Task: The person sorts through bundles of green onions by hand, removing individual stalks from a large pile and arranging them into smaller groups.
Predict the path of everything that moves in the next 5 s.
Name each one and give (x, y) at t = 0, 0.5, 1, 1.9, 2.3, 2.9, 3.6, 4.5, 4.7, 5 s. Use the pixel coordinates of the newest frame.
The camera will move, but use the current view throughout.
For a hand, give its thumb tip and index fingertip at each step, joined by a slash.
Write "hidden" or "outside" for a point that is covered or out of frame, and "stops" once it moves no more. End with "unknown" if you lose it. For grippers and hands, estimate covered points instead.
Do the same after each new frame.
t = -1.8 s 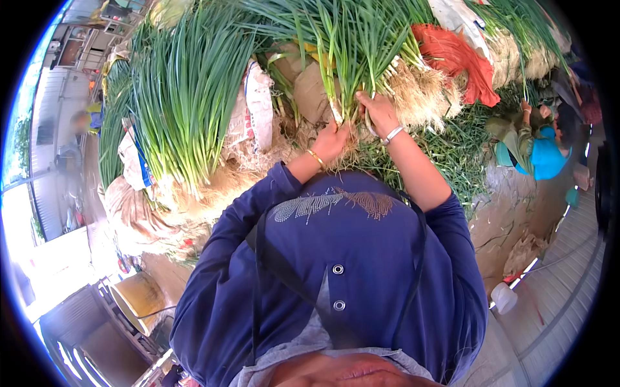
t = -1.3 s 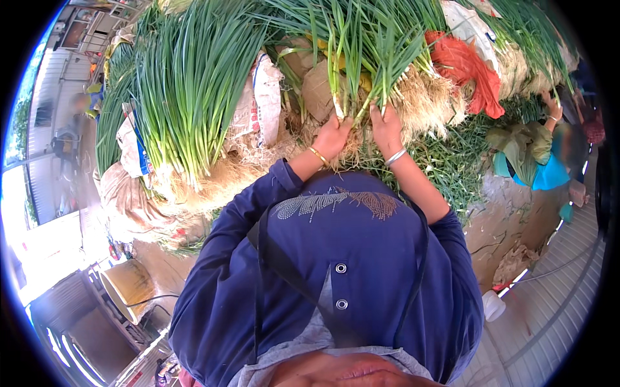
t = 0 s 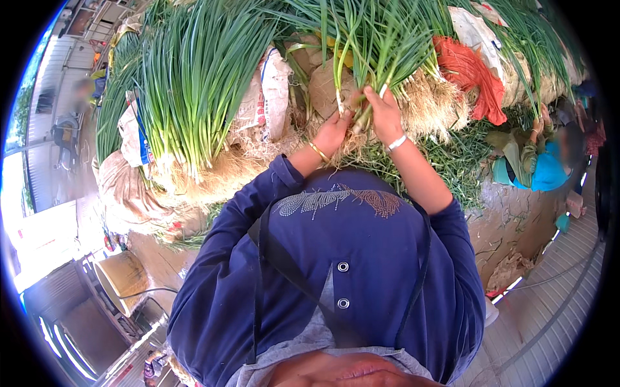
small bunch of green onions: (353, 75) (363, 71) (353, 78) (367, 85) (367, 82) (336, 39) (327, 74) (326, 74) (334, 76) (318, 65)
left hand: (353, 115)/(358, 113) (349, 129)/(346, 119) (350, 120)/(347, 108) (352, 128)/(354, 113) (351, 129)/(353, 121) (296, 83)/(307, 83) (346, 120)/(354, 119) (344, 123)/(346, 116) (352, 121)/(356, 124) (338, 110)/(346, 103)
right hand: (366, 89)/(365, 90) (360, 92)/(370, 89) (436, 167)/(443, 162) (399, 148)/(401, 140) (377, 115)/(372, 113) (443, 176)/(449, 173) (355, 126)/(363, 119) (392, 108)/(383, 111) (372, 97)/(359, 97) (447, 135)/(442, 135)

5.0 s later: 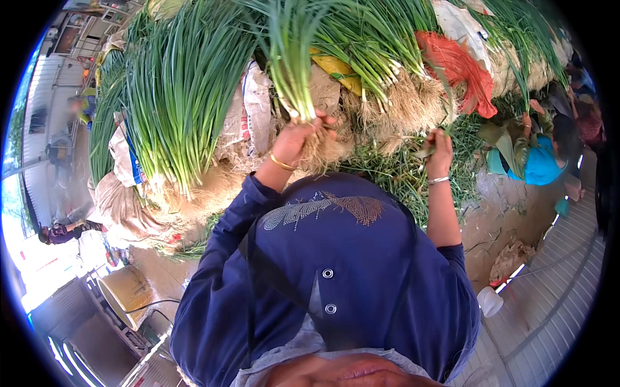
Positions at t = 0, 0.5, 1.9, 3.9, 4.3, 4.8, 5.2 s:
small bunch of green onions: (294, 77) (294, 77) (307, 87) (293, 75) (289, 80) (299, 92) (292, 90)
single green onion: hidden hidden hidden (377, 75) (371, 70) (332, 80) (325, 86)
left hand: (318, 121)/(326, 113) (327, 121)/(336, 120) (329, 125)/(334, 121) (311, 121)/(318, 119) (316, 124)/(322, 128) (323, 142)/(327, 141) (316, 136)/(320, 135)
right hand: (435, 134)/(430, 134) (370, 119)/(377, 117) (340, 140)/(347, 143) (376, 141)/(378, 145) (379, 96)/(382, 90) (328, 83)/(335, 90) (339, 162)/(345, 159)

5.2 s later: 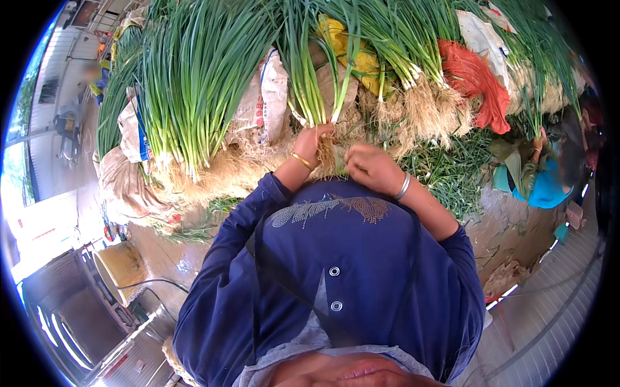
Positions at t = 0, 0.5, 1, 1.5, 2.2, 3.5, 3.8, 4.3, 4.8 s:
small bunch of green onions: (310, 82) (291, 67) (311, 69) (315, 82) (309, 79) (317, 88) (302, 80) (305, 69) (309, 77)
single green onion: hidden hidden (374, 60) (346, 78) (333, 75) hidden hidden hidden hidden
single green onion: hidden hidden hidden hidden hidden hidden hidden (360, 65) (358, 84)
left hand: (330, 130)/(334, 130) (299, 121)/(313, 106) (335, 119)/(341, 116) (334, 125)/(339, 126) (314, 120)/(324, 123) (332, 140)/(333, 138) (304, 124)/(326, 125) (324, 116)/(336, 116) (326, 119)/(336, 122)
right hand: (351, 159)/(357, 157) (411, 161)/(410, 153) (387, 95)/(395, 96) (350, 96)/(356, 104) (353, 141)/(354, 145) (320, 82)/(326, 77) (422, 152)/(417, 144) (358, 96)/(364, 97) (369, 92)/(365, 100)

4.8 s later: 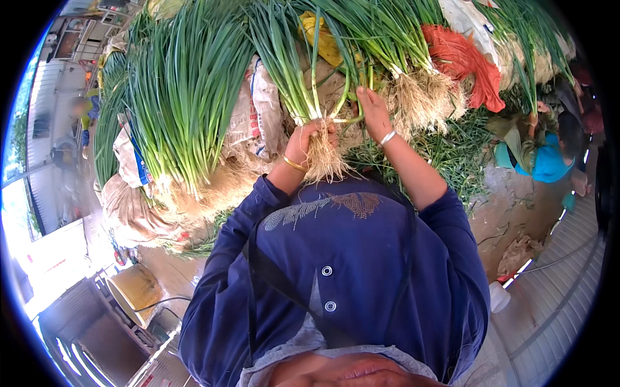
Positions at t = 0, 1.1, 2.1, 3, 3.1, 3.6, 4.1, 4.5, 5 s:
small bunch of green onions: (296, 82) (313, 81) (308, 79) (292, 77) (300, 76) (305, 81) (308, 84) (298, 78) (299, 72)
single green onion: hidden hidden hidden (387, 58) (384, 58) (335, 68) (340, 65) (333, 75) (332, 75)
left hand: (320, 122)/(330, 124) (326, 119)/(339, 125) (322, 122)/(343, 122) (307, 125)/(326, 117) (315, 122)/(332, 118) (326, 126)/(340, 129) (332, 130)/(341, 134) (309, 120)/(326, 126) (301, 125)/(319, 126)
right hand: (359, 89)/(356, 98) (383, 108)/(383, 126) (342, 111)/(344, 111) (393, 94)/(395, 88) (384, 84)/(389, 82) (338, 104)/(346, 108) (339, 92)/(349, 95) (401, 146)/(403, 148) (339, 92)/(338, 80)

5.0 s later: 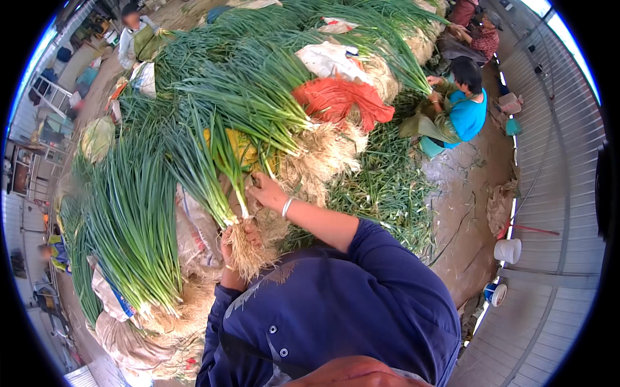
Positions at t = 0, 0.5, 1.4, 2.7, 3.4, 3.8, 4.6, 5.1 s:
small bunch of green onions: (210, 184) (210, 179) (202, 189) (203, 209) (202, 216) (191, 215) (98, 280) (117, 266)
single green onion: (233, 176) (227, 166) (227, 175) (223, 200) (223, 209) hidden hidden hidden
left hand: (229, 225)/(242, 221) (230, 222)/(243, 220) (233, 223)/(244, 225) (224, 238)/(234, 239) (226, 251)/(232, 255) (208, 247)/(220, 247) (129, 322)/(121, 303) (134, 301)/(139, 296)
right hand: (247, 186)/(245, 177) (240, 192)/(239, 199) (230, 216)/(236, 220) (241, 240)/(244, 238) (230, 245)/(232, 239) (291, 224)/(284, 222) (77, 220)/(78, 217) (133, 234)/(134, 222)

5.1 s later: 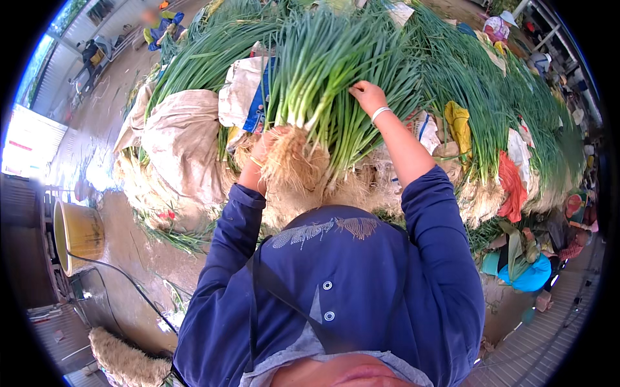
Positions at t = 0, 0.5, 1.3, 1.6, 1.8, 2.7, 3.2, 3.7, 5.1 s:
small bunch of green onions: (312, 87) (316, 103) hidden hidden hidden hidden hidden hidden hidden
large bundle of green onions: (334, 111) (334, 111) (334, 111) (325, 72) (324, 75) (309, 163) (259, 283) (243, 343) (161, 321)
white woven sack with blue and red print: (412, 140) (412, 140) (397, 137) (382, 113) (374, 115) (281, 270) (241, 349) (255, 368) (152, 359)
left hand: (287, 128)/(300, 131) (249, 122)/(228, 105) (267, 75)/(273, 77) (352, 105)/(324, 91) (346, 105)/(327, 93) (249, 268)/(245, 259) (255, 356)/(251, 352) (272, 380)/(272, 379) (154, 355)/(156, 355)
right hand: (353, 89)/(358, 84) (441, 239)/(444, 238) (389, 121)/(398, 116) (327, 129)/(329, 110) (338, 136)/(335, 120) (318, 198)/(325, 201) (245, 272)/(236, 264) (180, 248)/(175, 247) (154, 285)/(157, 283)

